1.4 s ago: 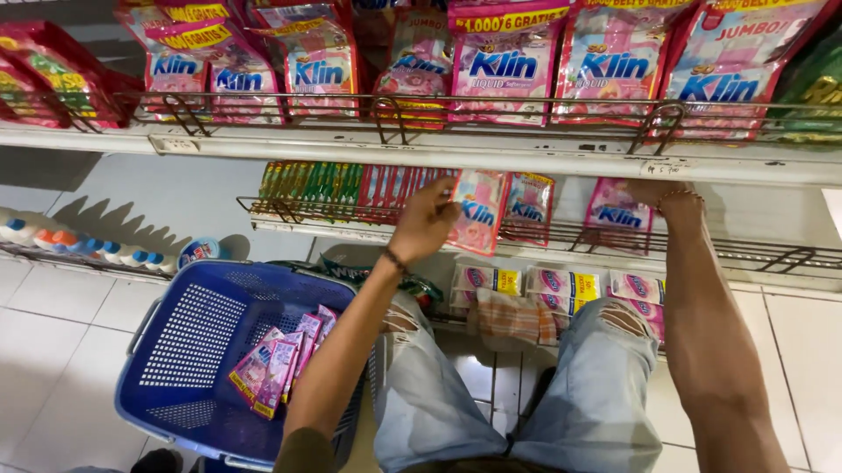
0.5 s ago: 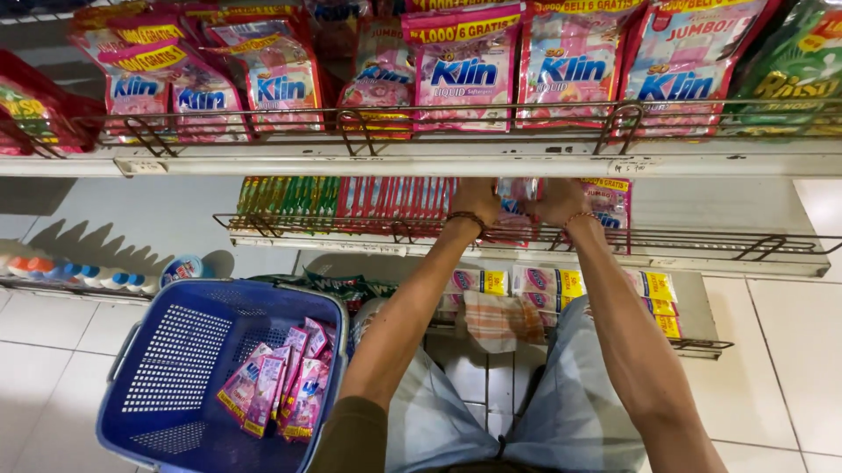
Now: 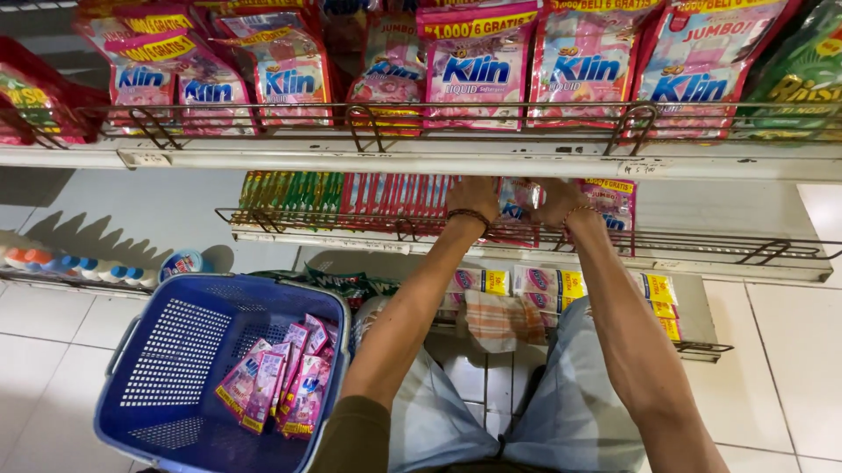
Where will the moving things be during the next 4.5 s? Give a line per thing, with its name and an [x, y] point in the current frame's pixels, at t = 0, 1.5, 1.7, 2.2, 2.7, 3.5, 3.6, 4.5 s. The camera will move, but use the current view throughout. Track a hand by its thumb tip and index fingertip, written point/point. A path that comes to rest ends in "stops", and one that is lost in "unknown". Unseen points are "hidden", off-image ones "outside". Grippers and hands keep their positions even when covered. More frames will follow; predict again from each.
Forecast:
pink Klin detergent sachet: [264, 385] [264, 385] [264, 385] [264, 385] [267, 360] [251, 348] [243, 327] [509, 303]
left hand: [488, 193]/[481, 180] [267, 322]/[264, 320] [260, 341]/[257, 343] [267, 360]/[257, 347] [287, 368]/[276, 371] [268, 332]/[247, 342] [268, 312]/[265, 318] [510, 318]/[504, 306]
right hand: [525, 220]/[526, 179] [515, 210]/[525, 178] [512, 200]/[534, 182] [472, 223]/[470, 195] [469, 268]/[463, 237] [474, 312]/[466, 281] [472, 311]/[464, 281] [559, 293]/[565, 287]

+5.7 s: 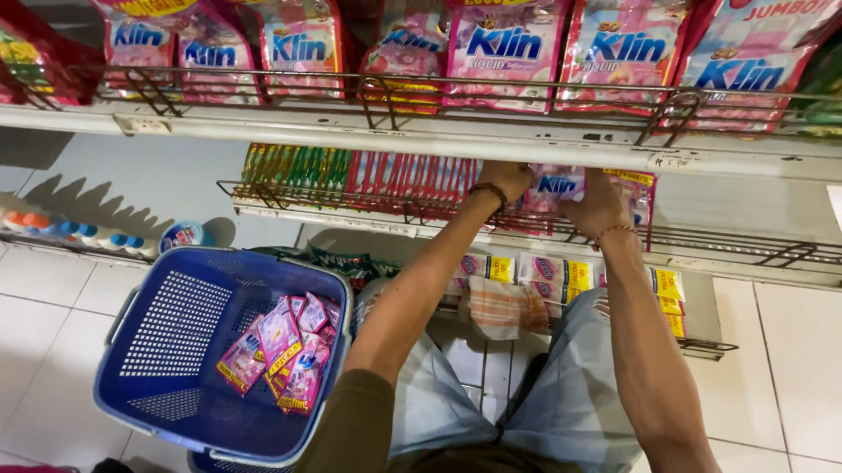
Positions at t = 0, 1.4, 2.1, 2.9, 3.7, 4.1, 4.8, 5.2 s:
pink Klin detergent sachet: [633, 202] [609, 198] [555, 193] [541, 185] [534, 189] [541, 206] stops
left hand: [535, 173]/[530, 158] [524, 179]/[521, 155] [518, 183]/[519, 152] [477, 189]/[475, 172] [333, 240]/[323, 224] [254, 309]/[245, 298] [296, 359]/[285, 351] [269, 359]/[282, 341]
right hand: [558, 204]/[584, 158] [621, 202]/[641, 195] [560, 195]/[586, 170] [540, 197]/[548, 156] [527, 189]/[536, 151] [352, 309]/[339, 294] [283, 358]/[272, 343] [289, 343]/[270, 325]

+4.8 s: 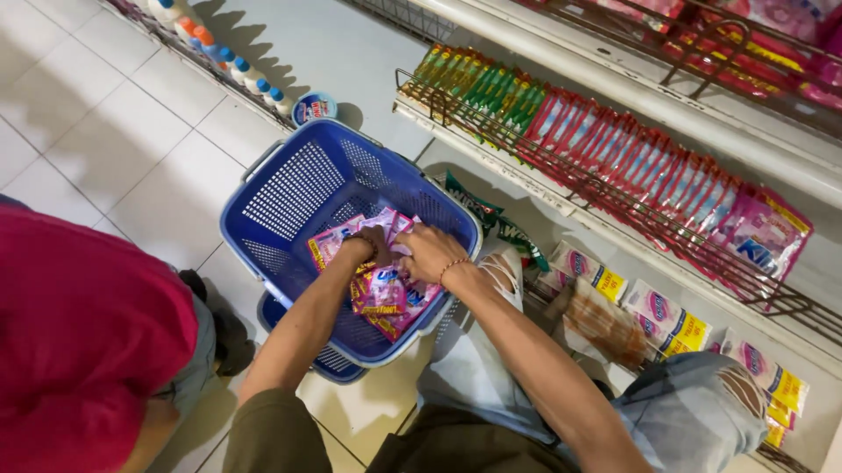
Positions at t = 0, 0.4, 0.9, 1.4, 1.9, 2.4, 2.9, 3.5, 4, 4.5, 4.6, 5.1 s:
pink Klin detergent sachet: hidden [387, 245] [423, 207] [584, 235] [778, 242] [765, 222] [752, 224] [738, 228] [751, 225] [784, 252] stops
left hand: [385, 261]/[375, 248] [384, 255]/[397, 243] [403, 234]/[403, 212] [578, 236]/[562, 231] [794, 229]/[784, 220] [763, 206]/[758, 197] [759, 216]/[766, 181] [748, 203]/[737, 188] [511, 198]/[501, 185] [387, 261]/[389, 234] [390, 276]/[393, 246] [398, 263]/[398, 252]
right hand: [405, 261]/[397, 242] [415, 251]/[406, 225] [447, 212]/[457, 206] [624, 266]/[639, 245] outside [804, 243]/outside [781, 258]/[820, 222] [745, 249]/[767, 209] [755, 226]/[775, 200] [443, 266]/[439, 257] [409, 283]/[406, 272] [400, 276]/[405, 236]

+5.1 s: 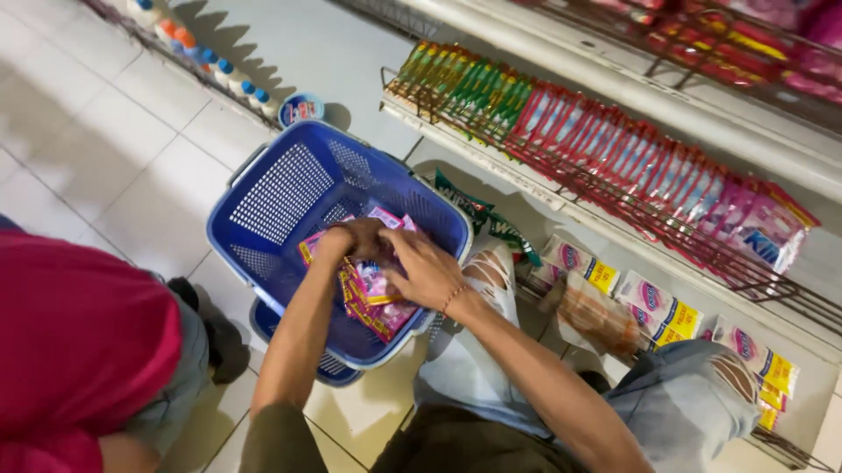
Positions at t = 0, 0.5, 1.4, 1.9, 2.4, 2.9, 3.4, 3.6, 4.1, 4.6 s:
pink Klin detergent sachet: [375, 277] [550, 314] [824, 360] outside [832, 228] [817, 222] [809, 227] [788, 228] [830, 244] [825, 251]
left hand: [386, 264]/[385, 252] [478, 284]/[480, 295] [728, 347]/[720, 344] outside [778, 217]/[766, 203] [769, 226]/[759, 204] [807, 231]/[791, 218] [793, 239]/[772, 237] [661, 257]/[655, 252] [554, 276]/[552, 272]
right hand: [386, 280]/[388, 238] [537, 289]/[555, 272] [766, 374]/[784, 351] outside [809, 236]/outside [788, 234]/[839, 192] [787, 246]/[795, 190] [779, 251]/[794, 191] [818, 240]/outside [703, 357]/[703, 346]

